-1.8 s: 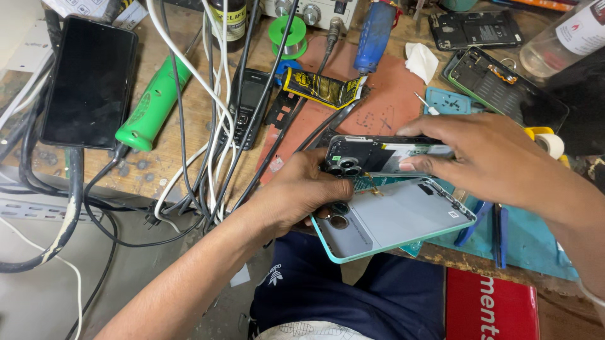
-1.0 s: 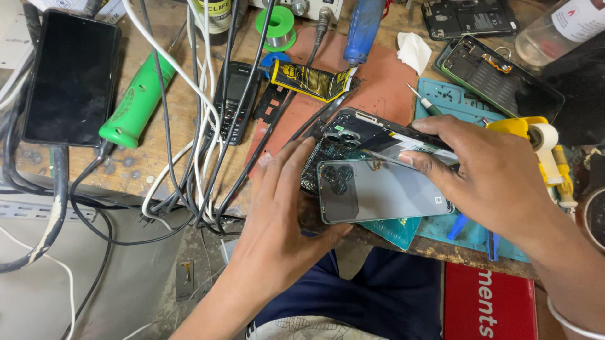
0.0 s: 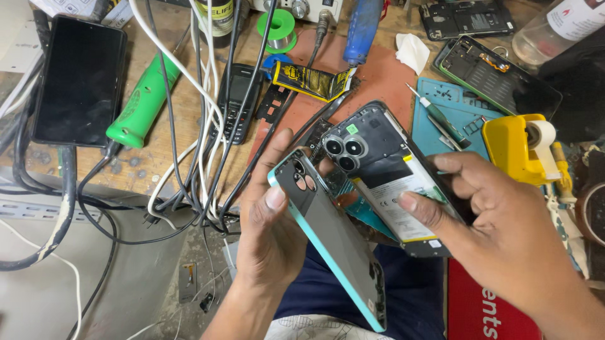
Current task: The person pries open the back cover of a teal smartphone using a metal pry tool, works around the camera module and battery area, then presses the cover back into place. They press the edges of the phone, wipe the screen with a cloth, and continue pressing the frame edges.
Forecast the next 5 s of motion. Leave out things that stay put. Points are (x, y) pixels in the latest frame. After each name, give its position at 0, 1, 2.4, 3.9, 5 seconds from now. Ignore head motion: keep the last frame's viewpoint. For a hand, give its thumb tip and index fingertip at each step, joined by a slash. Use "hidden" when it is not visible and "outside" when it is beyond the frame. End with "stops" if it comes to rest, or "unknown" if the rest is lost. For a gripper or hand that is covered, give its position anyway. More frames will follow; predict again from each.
smartphone body with black screen: (392, 179) (355, 207) (379, 191) (478, 172) hidden
teal phone back cover: (329, 238) (323, 244) (364, 210) (443, 192) (420, 177)
left hand: (277, 194)/(289, 138) (280, 178)/(293, 139) (312, 158)/(341, 149) (431, 215)/(424, 177) (442, 190)/(368, 125)
right hand: (411, 205)/(429, 169) (366, 236)/(387, 198) (383, 249)/(395, 200) (502, 119)/(474, 128) (447, 106)/(439, 111)

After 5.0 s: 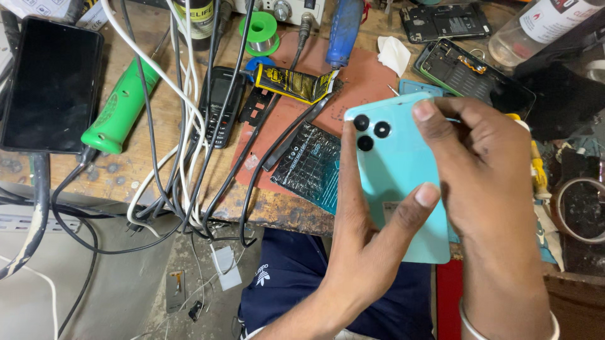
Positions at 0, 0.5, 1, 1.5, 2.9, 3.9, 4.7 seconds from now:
smartphone body with black screen: hidden (346, 169) (340, 187) (341, 173) (358, 175) (352, 162) (377, 192)
teal phone back cover: (402, 179) (340, 177) (332, 189) (317, 197) (312, 212) (346, 174) (377, 198)
left hand: (422, 192)/(350, 127) (361, 164)/(314, 121) (351, 181)/(296, 125) (329, 183)/(330, 150) (315, 222)/(339, 179) (307, 172)/(275, 125) (326, 212)/(326, 187)
right hand: (426, 108)/(419, 113) (390, 246)/(391, 198) (377, 249)/(377, 209) (387, 243)/(378, 201) (392, 229)/(409, 198) (390, 226)/(396, 191) (355, 213)/(361, 179)

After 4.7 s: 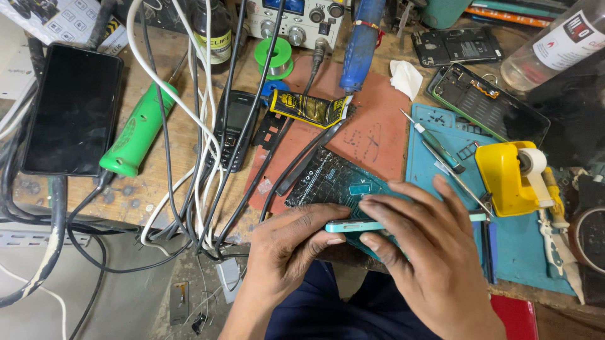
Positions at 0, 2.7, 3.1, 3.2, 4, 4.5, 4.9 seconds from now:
smartphone body with black screen: (392, 219) (392, 195) (382, 201) (382, 206) (349, 226) (351, 221) (354, 224)
teal phone back cover: (392, 225) (393, 200) (383, 207) (382, 212) (348, 231) (349, 232) (353, 233)
right hand: (369, 239)/(375, 205) (434, 216)/(444, 202) (427, 224)/(442, 208) (429, 229)/(445, 214) (413, 257)/(413, 235) (417, 259)/(415, 236) (390, 249)/(406, 230)

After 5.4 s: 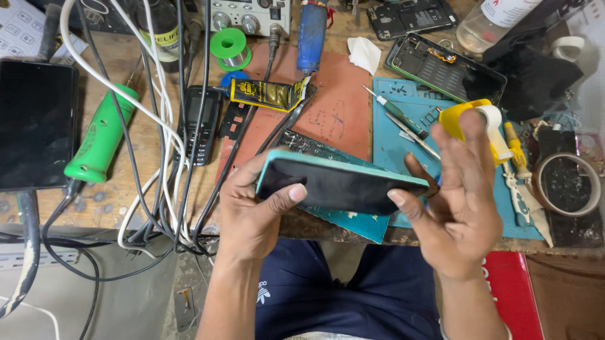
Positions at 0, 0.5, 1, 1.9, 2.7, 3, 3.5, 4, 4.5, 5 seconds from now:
smartphone body with black screen: (340, 187) (344, 183) (349, 186) (409, 235) (333, 179) (335, 172) (333, 182) (331, 183) (341, 226) (342, 229)
teal phone back cover: (345, 168) (344, 177) (349, 182) (409, 228) (339, 174) (358, 169) (379, 179) (372, 180) (348, 226) (349, 229)
left hand: (303, 188)/(287, 148) (315, 193)/(318, 172) (303, 199)/(306, 182) (368, 228)/(371, 203) (315, 161)/(367, 136) (352, 190)/(311, 129) (368, 214)/(309, 133) (364, 215)/(316, 140) (331, 235)/(354, 160) (334, 242)/(342, 148)
right hand: (398, 201)/(432, 159) (373, 189)/(371, 161) (404, 190)/(409, 164) (459, 246)/(459, 203) (369, 241)/(384, 234) (368, 234)/(401, 207) (372, 234)/(402, 205) (370, 239)/(395, 210) (345, 264)/(436, 189) (352, 265)/(421, 218)

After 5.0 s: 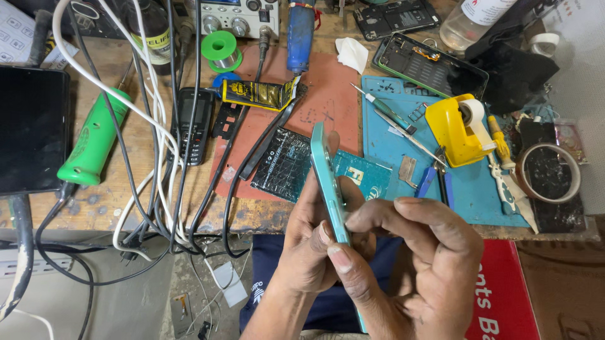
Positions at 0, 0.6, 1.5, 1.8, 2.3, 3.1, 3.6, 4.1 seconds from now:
smartphone body with black screen: (334, 222) (339, 224) (325, 213) (325, 216) (278, 199) (284, 190) (293, 193) (294, 200)
teal phone back cover: (340, 222) (348, 224) (366, 212) (364, 215) (313, 195) (318, 189) (322, 191) (325, 194)
small piece of whitish plastic film: hidden (367, 225) hidden hidden (320, 208) (361, 267) hidden hidden
left hand: (325, 233)/(332, 145) (329, 232)/(321, 149) (346, 227)/(280, 156) (346, 228)/(277, 159) (305, 208)/(231, 148) (304, 197)/(238, 146) (303, 196)/(244, 147) (303, 201)/(262, 150)
right hand: (344, 256)/(408, 208) (369, 252)/(433, 193) (370, 226)/(386, 204) (367, 229)/(382, 207) (340, 270)/(351, 247) (379, 276)/(382, 270) (376, 264)/(368, 244) (386, 246)/(389, 235)

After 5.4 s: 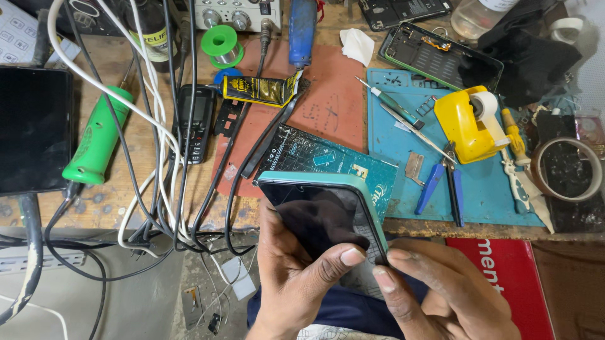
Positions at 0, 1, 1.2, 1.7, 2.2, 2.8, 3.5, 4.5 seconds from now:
smartphone body with black screen: (326, 231) (328, 233) (330, 236) (328, 238) (327, 235) (323, 226) (329, 225) (320, 215)
teal phone back cover: (375, 227) (380, 228) (383, 230) (382, 233) (380, 229) (372, 220) (379, 219) (366, 209)
left hand: (360, 253)/(307, 178) (360, 249)/(309, 184) (361, 255)/(308, 184) (361, 257)/(309, 188) (360, 255)/(307, 186) (356, 243)/(305, 180) (361, 237)/(314, 180) (283, 198)/(288, 179)
right hand: (385, 277)/(402, 255) (385, 270)/(400, 249) (388, 275)/(400, 253) (387, 278)/(400, 257) (386, 276)/(399, 253) (380, 264)/(394, 238) (384, 262)/(394, 233) (380, 283)/(387, 248)

